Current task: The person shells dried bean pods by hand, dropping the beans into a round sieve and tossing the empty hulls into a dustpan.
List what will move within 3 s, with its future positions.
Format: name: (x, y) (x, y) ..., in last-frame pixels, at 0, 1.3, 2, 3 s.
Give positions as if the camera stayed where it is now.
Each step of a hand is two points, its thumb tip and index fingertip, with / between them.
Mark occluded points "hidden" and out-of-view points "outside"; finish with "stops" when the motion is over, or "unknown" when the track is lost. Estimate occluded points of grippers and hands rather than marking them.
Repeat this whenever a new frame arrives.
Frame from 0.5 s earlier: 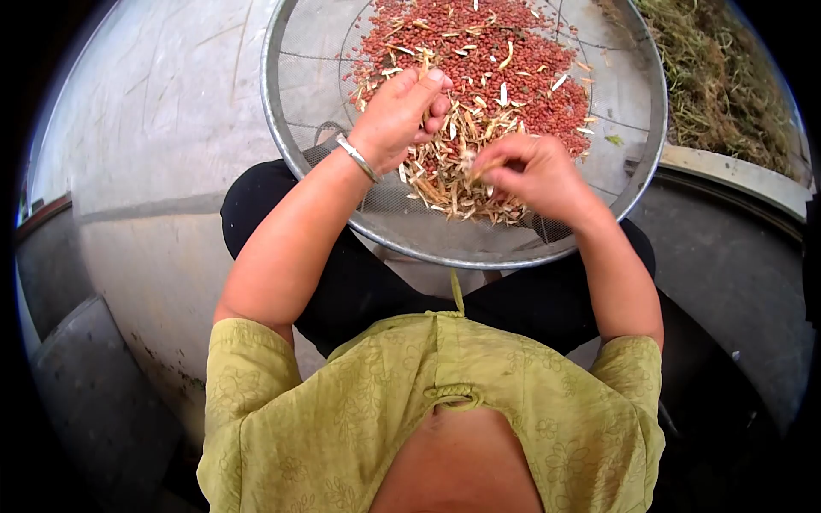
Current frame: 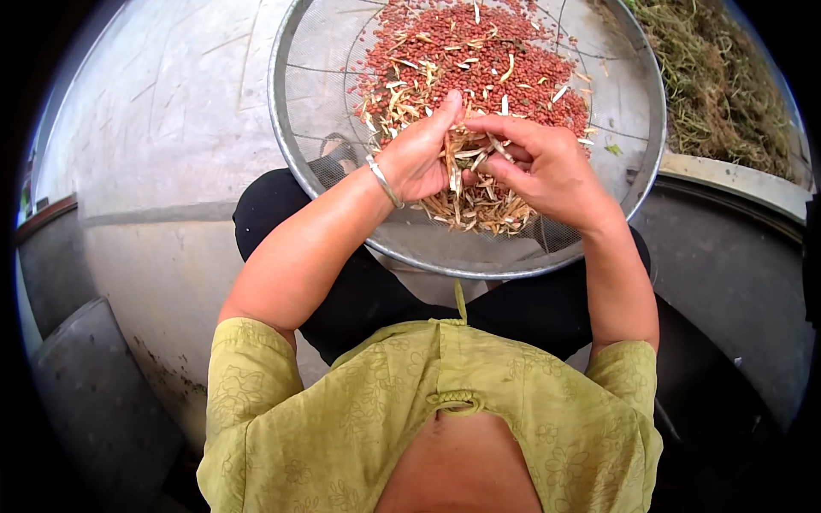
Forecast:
bunch of dried bean pods: (453, 159) (355, 84) (370, 89) (444, 111)
left hand: (454, 91)/(497, 125) (347, 43)/(370, 59) (368, 48)/(391, 63) (446, 85)/(452, 107)
right hand: (491, 159)/(471, 129) (450, 151)/(427, 114) (492, 217)/(464, 173) (487, 107)/(473, 110)

